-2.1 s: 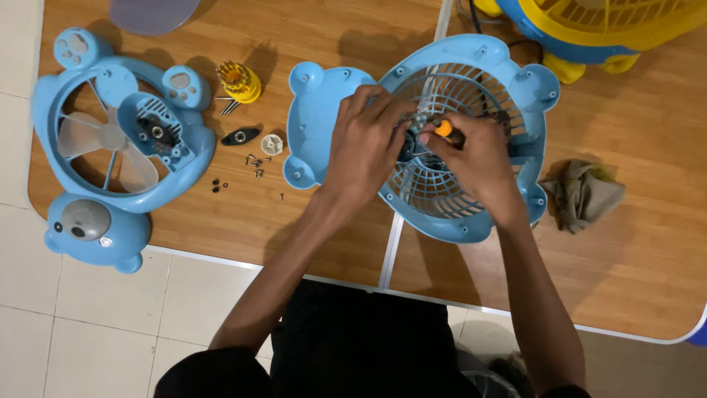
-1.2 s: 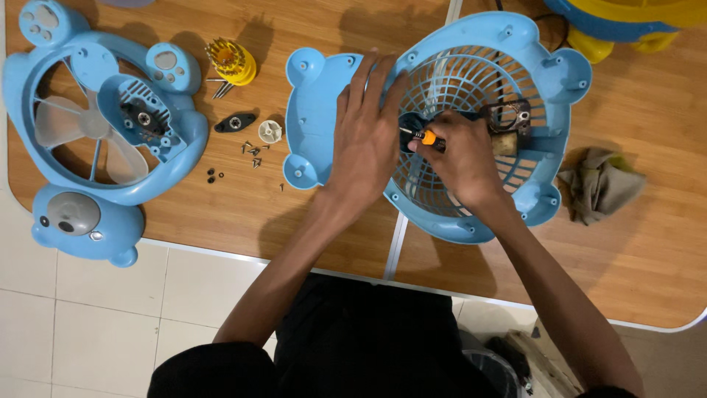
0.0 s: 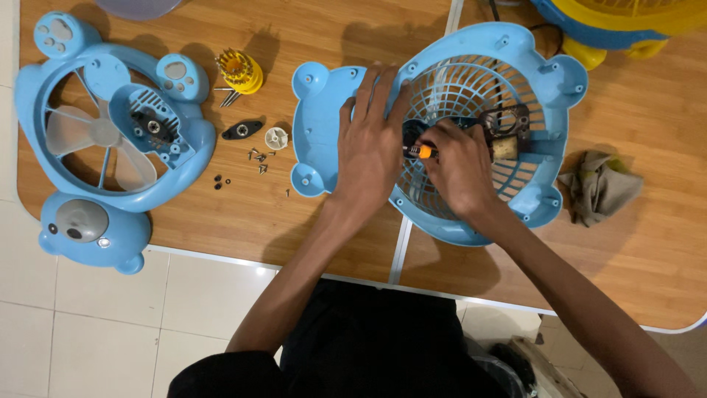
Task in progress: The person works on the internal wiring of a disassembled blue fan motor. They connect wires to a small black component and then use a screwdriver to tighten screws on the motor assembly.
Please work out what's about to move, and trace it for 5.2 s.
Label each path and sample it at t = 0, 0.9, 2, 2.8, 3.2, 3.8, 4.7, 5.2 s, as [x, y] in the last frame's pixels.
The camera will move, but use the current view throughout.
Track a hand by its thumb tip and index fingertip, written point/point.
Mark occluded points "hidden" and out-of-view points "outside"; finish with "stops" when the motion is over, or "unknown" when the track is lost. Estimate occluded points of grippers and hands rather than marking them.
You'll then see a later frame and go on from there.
orange and black screwdriver: [421, 151] [421, 152] [450, 124] [441, 127] [429, 126] [434, 125] [456, 123] [442, 120]
left hand: [388, 130]/[404, 83] [385, 130]/[403, 85] [386, 128]/[400, 83] [379, 128]/[391, 79] [392, 129]/[405, 83] [397, 133]/[407, 94] [406, 138]/[430, 101] [447, 133]/[438, 114]
right hand: [426, 161]/[422, 148] [420, 155]/[425, 152] [448, 134]/[448, 111] [439, 140]/[439, 123] [433, 137]/[443, 129] [442, 141]/[445, 110] [442, 134]/[447, 109] [432, 135]/[442, 119]

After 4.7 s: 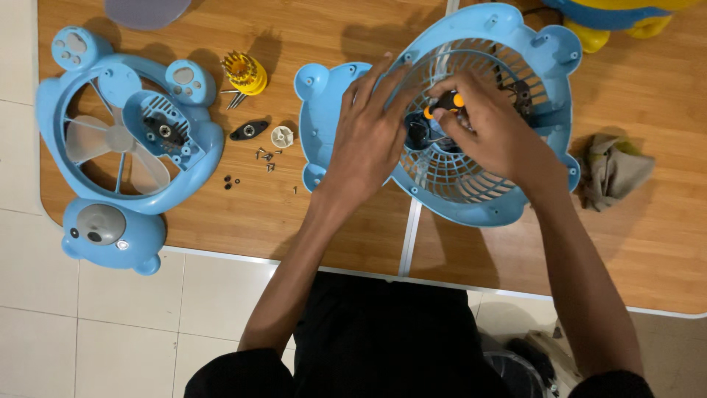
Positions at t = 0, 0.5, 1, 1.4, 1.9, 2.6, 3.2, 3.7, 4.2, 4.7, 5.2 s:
orange and black screwdriver: [444, 104] [431, 103] [426, 103] [431, 103] [432, 102] [436, 105] [440, 101] [436, 103] [437, 107] [440, 111] [444, 106]
left hand: [397, 124]/[417, 85] [436, 115]/[426, 97] [438, 115]/[435, 82] [434, 118]/[433, 87] [445, 112]/[429, 87] [450, 118]/[448, 91] [447, 112]/[455, 81] [452, 110]/[442, 85] [454, 122]/[449, 90] [452, 116]/[448, 97] [461, 118]/[452, 89]
right hand: [431, 116]/[434, 90] [423, 119]/[430, 103] [425, 121]/[430, 100] [424, 119]/[433, 103] [427, 123]/[432, 104] [432, 122]/[431, 96] [431, 123]/[434, 104] [430, 124]/[434, 92] [437, 125]/[436, 99] [438, 127]/[444, 104] [440, 124]/[444, 96]

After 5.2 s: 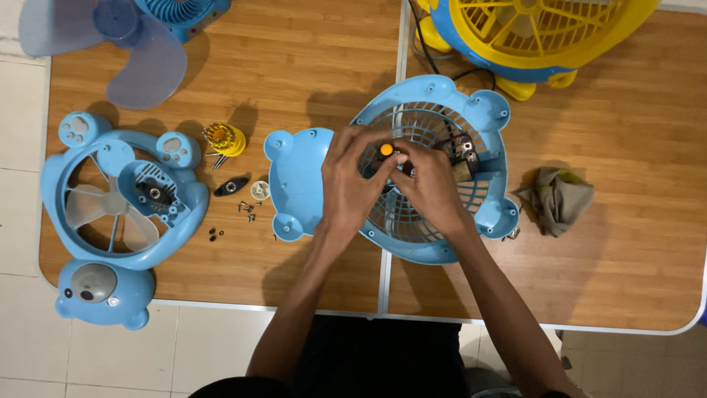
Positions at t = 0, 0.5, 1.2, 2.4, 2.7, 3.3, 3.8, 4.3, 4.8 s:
left hand: [399, 160]/[386, 137] [392, 159]/[382, 146] [392, 159]/[385, 144] [395, 155]/[380, 138] [392, 151]/[374, 143] [394, 153]/[390, 135] [393, 155]/[385, 137] [396, 156]/[379, 139] [385, 152]/[378, 139]

